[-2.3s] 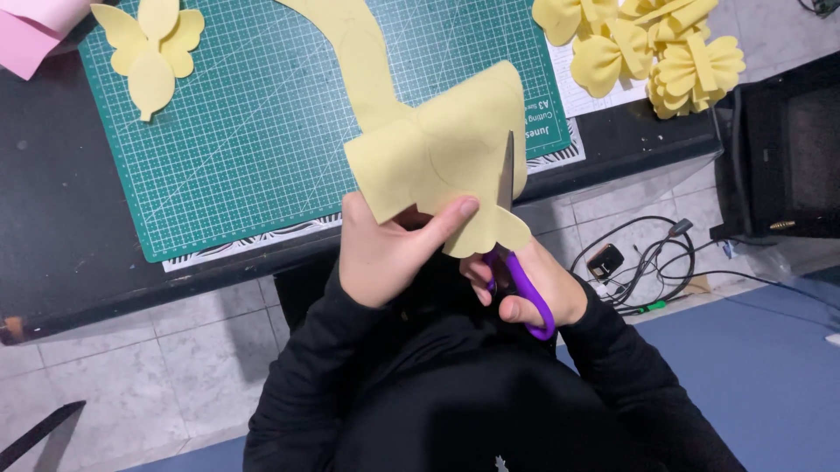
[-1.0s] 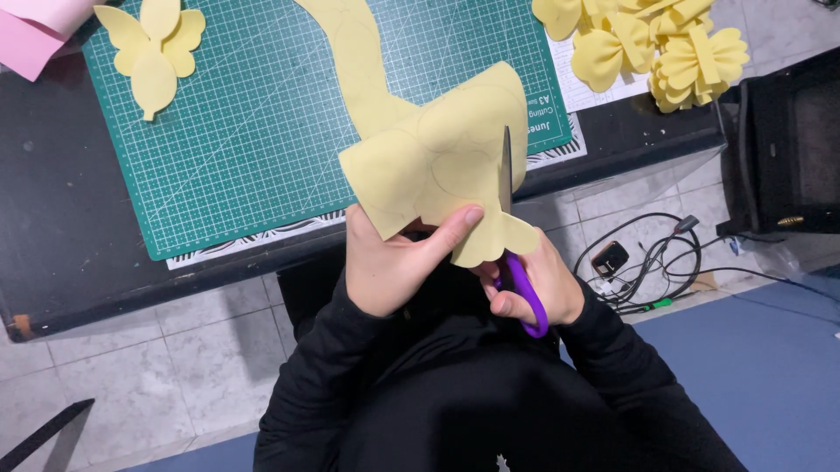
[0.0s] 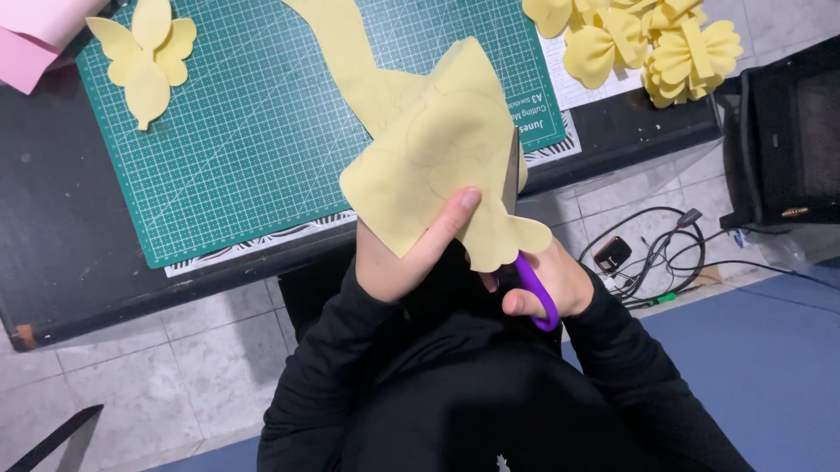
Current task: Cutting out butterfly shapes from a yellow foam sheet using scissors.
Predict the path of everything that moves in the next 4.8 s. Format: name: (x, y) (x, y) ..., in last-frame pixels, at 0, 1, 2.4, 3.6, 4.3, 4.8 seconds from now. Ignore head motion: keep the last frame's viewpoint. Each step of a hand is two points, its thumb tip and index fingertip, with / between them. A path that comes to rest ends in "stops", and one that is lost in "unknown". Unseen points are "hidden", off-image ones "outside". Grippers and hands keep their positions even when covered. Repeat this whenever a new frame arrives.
yellow foam sheet: (430, 147) (444, 174) (446, 185) (436, 179) (433, 171) (432, 163)
purple-handled scissors: (517, 249) (518, 236) (519, 240) (518, 232) (529, 199) (534, 198)
left hand: (492, 201)/(455, 165) (421, 226)/(471, 231) (437, 241)/(477, 236) (452, 228)/(409, 184) (470, 222)/(420, 175) (467, 223)/(420, 165)
right hand: (506, 314)/(491, 282) (498, 281)/(464, 260) (507, 268)/(487, 267) (498, 275)/(496, 264) (513, 270)/(494, 275) (508, 277)/(514, 246)

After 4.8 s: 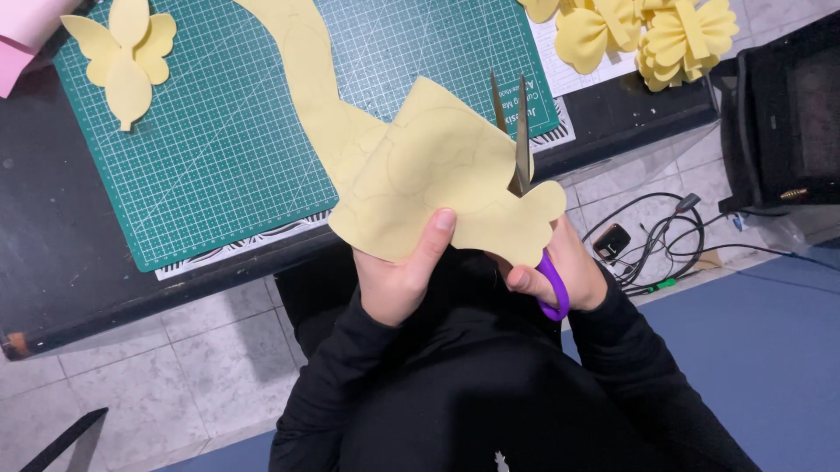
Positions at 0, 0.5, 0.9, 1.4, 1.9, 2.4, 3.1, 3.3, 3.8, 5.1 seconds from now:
yellow foam sheet: (420, 164) (416, 164) (414, 150) (412, 149) (406, 143) (401, 142) (390, 147) (388, 150) (393, 149) (402, 142)
purple-handled scissors: (524, 197) (506, 196) (512, 211) (514, 217) (515, 226) (517, 234) (481, 243) (482, 240) (491, 244) (499, 247)
left hand: (457, 224)/(408, 166) (472, 235)/(436, 198) (470, 192)/(450, 189) (476, 210)/(425, 164) (473, 221)/(434, 173) (461, 221)/(431, 171) (452, 190)/(431, 171) (440, 210)/(444, 193) (455, 214)/(452, 207) (431, 218)/(418, 164)
right hand: (500, 277)/(506, 245) (458, 274)/(472, 247) (496, 273)/(471, 260) (500, 275)/(497, 284) (516, 289)/(497, 282) (512, 289)/(510, 289) (458, 296)/(472, 281) (471, 308)/(464, 275) (480, 306)/(485, 280) (488, 317)/(504, 287)

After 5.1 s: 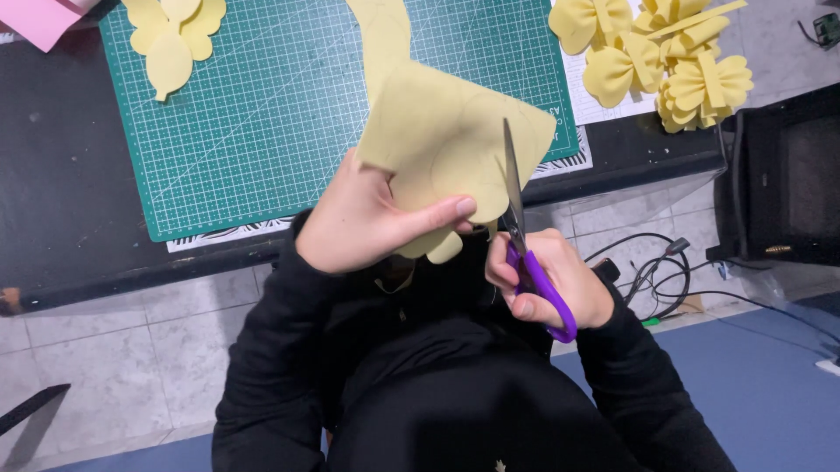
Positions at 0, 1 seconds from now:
left hand: (464, 211)/(457, 159) (453, 201)/(441, 148)

